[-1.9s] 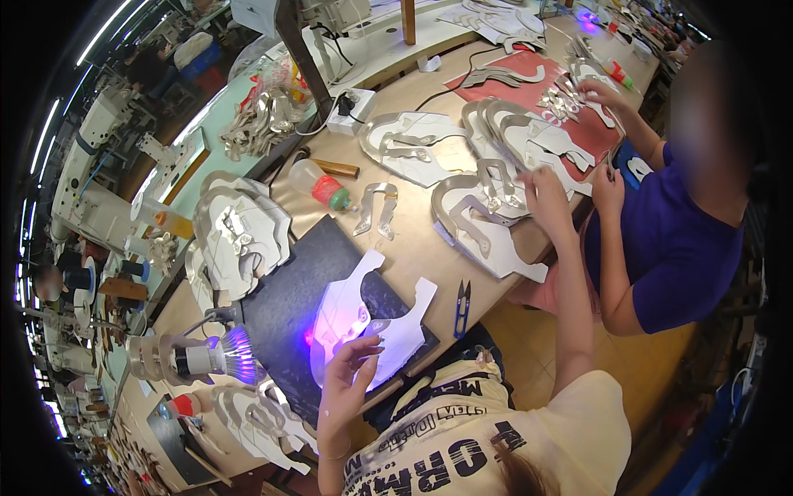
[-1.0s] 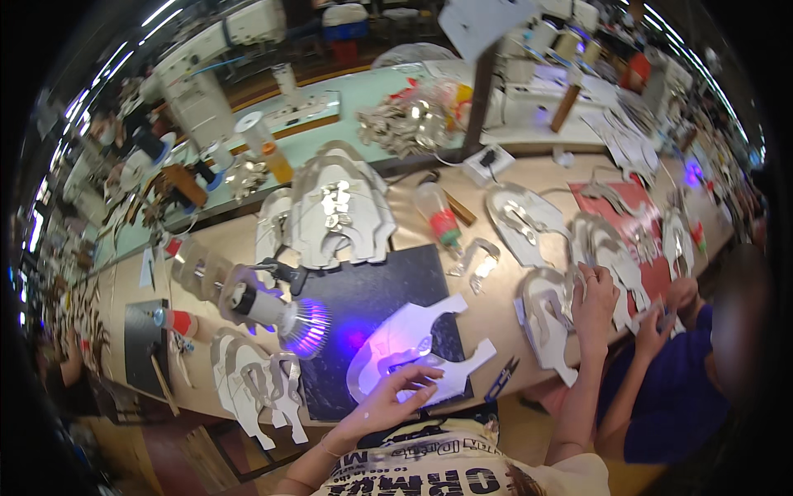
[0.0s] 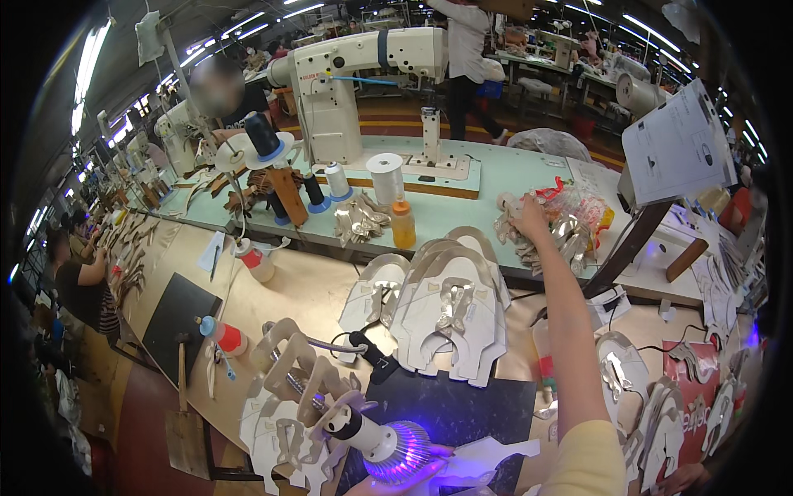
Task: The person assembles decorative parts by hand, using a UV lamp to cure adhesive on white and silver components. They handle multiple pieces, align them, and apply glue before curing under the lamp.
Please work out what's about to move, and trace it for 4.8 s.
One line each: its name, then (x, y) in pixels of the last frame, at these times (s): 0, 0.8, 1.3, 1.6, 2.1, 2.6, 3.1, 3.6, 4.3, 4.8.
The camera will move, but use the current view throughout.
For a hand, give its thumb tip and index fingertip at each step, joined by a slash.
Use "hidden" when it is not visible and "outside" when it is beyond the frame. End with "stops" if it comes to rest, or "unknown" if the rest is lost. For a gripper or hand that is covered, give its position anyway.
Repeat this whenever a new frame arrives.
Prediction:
banded bundle of silver trim pieces: (515, 218) (559, 328) (560, 284) (525, 209) hidden hidden hidden hidden hidden hidden
left hand: (439, 463)/(447, 453) (507, 484)/(518, 465) outside outside/(422, 486) (394, 475)/(392, 455) outside/(446, 474) outside/(456, 474) outside/(466, 475) outside/(467, 472) outside/(453, 475)
right hand: (506, 218)/(526, 192) (570, 344)/(601, 293) (577, 289)/(595, 256) (527, 216)/(542, 183) (529, 364)/(531, 343) (486, 474)/(504, 459) (471, 489)/(477, 487) (480, 475)/(488, 473) (480, 478)/(489, 469) (465, 491)/(470, 486)

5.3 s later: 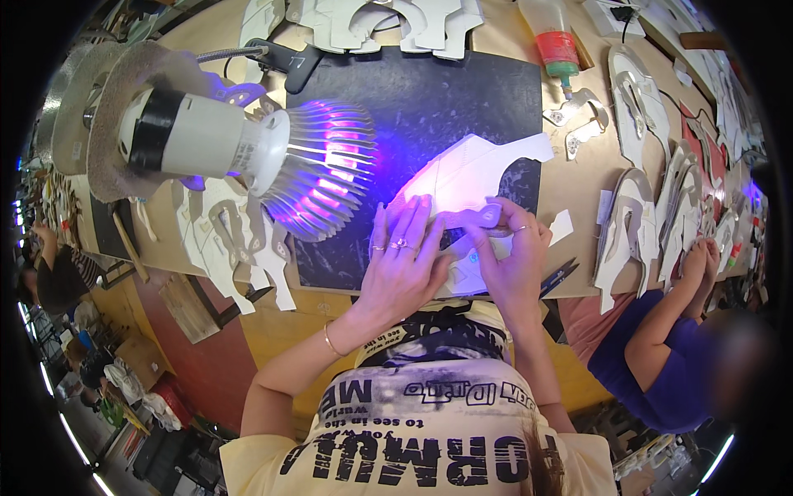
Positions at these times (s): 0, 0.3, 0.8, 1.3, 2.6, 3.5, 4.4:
U-shaped silver trim piece: (461, 222) (453, 236) (465, 224) (465, 219) (474, 212) stops
left hand: (444, 259)/(440, 216) (446, 259)/(437, 217) (446, 258)/(458, 215) (443, 257)/(457, 216) (456, 258)/(468, 211) (457, 234)/(469, 197) (455, 234)/(469, 205)
right hand: (478, 226)/(486, 213) (470, 248)/(460, 231) (480, 225)/(477, 212) (492, 218)/(496, 208) (484, 219)/(492, 192) (477, 228)/(478, 208) (487, 202)/(495, 204)

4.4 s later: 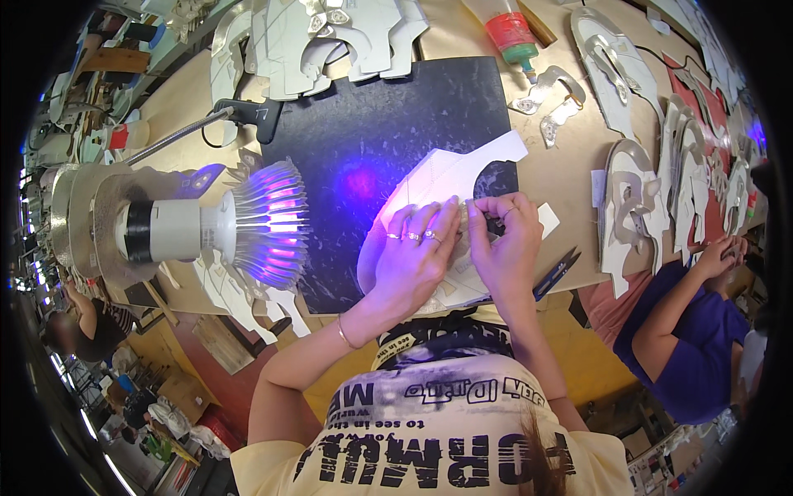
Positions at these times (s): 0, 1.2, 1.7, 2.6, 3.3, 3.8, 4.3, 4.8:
white shoe upper with silver toe edge: (436, 223) (436, 223) (436, 223) (397, 260) (418, 226) (413, 236) stops
U-shaped silver trim piece: (456, 223) (450, 229) (448, 227) (386, 247) (409, 209) (408, 224) stops
hammer with wooden handle: (537, 25) (537, 25) (537, 25) outside (512, 209) (461, 225) (422, 204) (426, 238)
left hand: (446, 245)/(453, 214) (428, 254)/(443, 215) (428, 249)/(443, 210) (341, 207)/(356, 171) (433, 247)/(421, 204) (404, 272)/(380, 245) (404, 271)/(379, 243) (369, 270)/(356, 250)
right hand: (470, 209)/(479, 209) (476, 240)/(469, 206) (465, 240)/(464, 207) outside (521, 231)/(521, 187) (475, 241)/(468, 199) (447, 221)/(439, 175) (446, 255)/(442, 220)

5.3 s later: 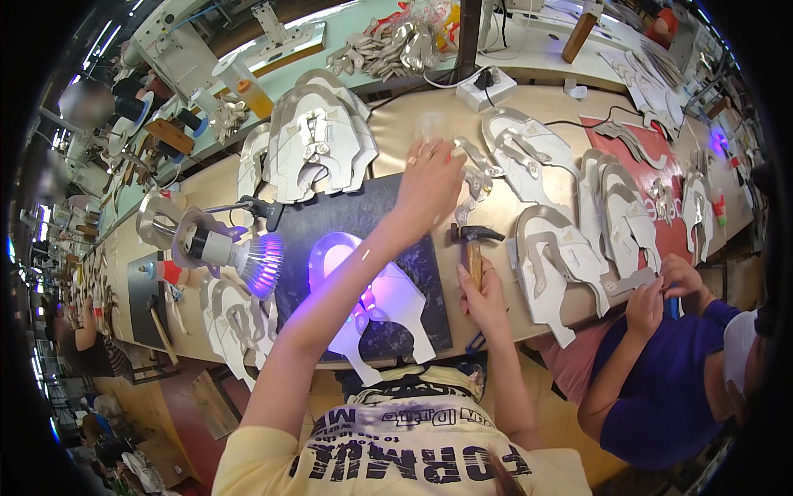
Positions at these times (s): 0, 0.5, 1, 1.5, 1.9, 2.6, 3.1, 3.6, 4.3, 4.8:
U-shaped silver trim piece: (365, 298) (365, 298) (365, 298) (365, 298) (365, 298) (358, 286) (366, 282) (361, 283) (353, 287) (369, 287)
hammer with wooden handle: (473, 258) (465, 261) (478, 252) (480, 242) (483, 245) (473, 245) (450, 274) (388, 269) (397, 299) (485, 260)
U-shaped silver trim piece: (476, 159) (456, 178) (412, 212) (114, 210) (182, 209) hidden hidden hidden hidden hidden
left hand: (453, 178)/(458, 159) (459, 149)/(458, 145) (397, 184)/(397, 172) (108, 182)/(108, 172) (167, 182)/(168, 183) (358, 325)/(345, 297) (382, 326)/(372, 305) (373, 325)/(372, 314) (339, 312)/(313, 285) (340, 308)/(333, 287)
right hand: (458, 270)/(462, 259) (452, 272)/(457, 260) (463, 264)/(466, 252) (467, 256)/(470, 250) (470, 254)/(471, 253) (462, 271)/(472, 246) (436, 300)/(447, 272) (389, 298)/(382, 266) (391, 324)/(383, 292) (480, 267)/(499, 242)

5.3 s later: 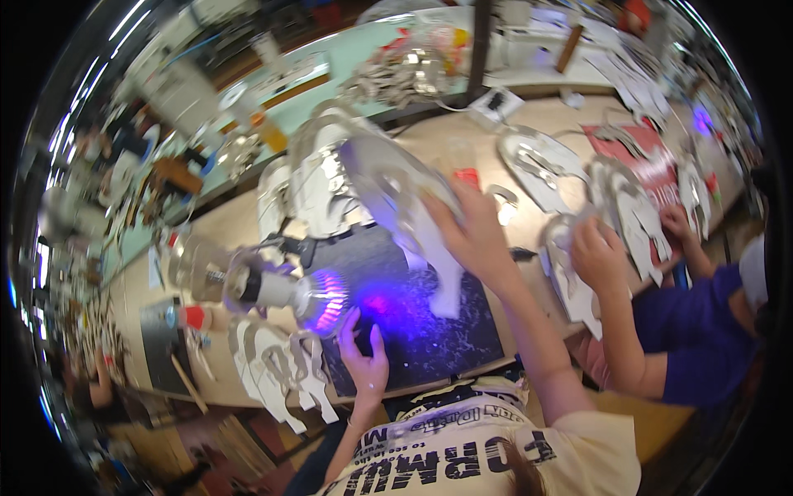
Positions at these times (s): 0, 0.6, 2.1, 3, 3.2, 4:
white shoe upper with silver toe edge: (403, 211) (383, 159) stops
U-shaped silver trim piece: (399, 198) (381, 155) stops
glue bottle with red band and green cap: (462, 169) (462, 169) (436, 168) (432, 98) (426, 128) (426, 128)
left hand: (377, 329)/(360, 310) (388, 340)/(381, 321) (421, 341)/(414, 321) (420, 341)/(413, 322) (417, 340)/(410, 323) (412, 336)/(408, 318)
right hand: (425, 199)/(427, 187) (423, 307)/(425, 288) (436, 182)/(450, 147) (438, 118)/(417, 107) (450, 189)/(434, 169) (467, 161)/(489, 119)

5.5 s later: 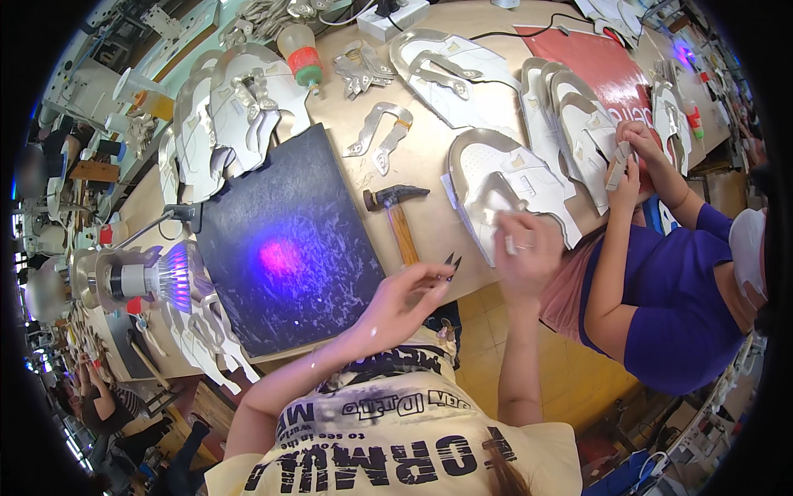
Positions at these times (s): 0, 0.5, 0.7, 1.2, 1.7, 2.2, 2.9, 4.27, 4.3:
U-shaped silver trim piece: (498, 205) (479, 225) (472, 223) (503, 187) (512, 184) (246, 125) (217, 90) (279, 278) (283, 268)
white shoe upper with silver toe edge: (508, 184) (508, 184) (508, 184) (570, 190) (613, 219) (611, 214) (491, 185) (310, 221) (310, 221)
white shoe upper with silver toe edge: hidden hidden hidden (502, 196) (516, 198) (247, 130) (217, 119) (206, 134) (206, 134)
left hand: (438, 287)/(443, 267) (443, 246)/(440, 223) (441, 242)/(437, 216) (462, 205)/(447, 185) (466, 199)/(464, 181) (203, 134)/(207, 117) (208, 103)/(200, 97) (271, 270)/(258, 258) (274, 264)/(259, 251)
right hand: (503, 229)/(505, 217) (512, 250)/(514, 220) (488, 245)/(488, 217) (575, 238)/(566, 243) (622, 282)/(617, 274) (661, 268)/(657, 252) (530, 205)/(525, 198) (389, 120)/(411, 95) (370, 102)/(399, 73)

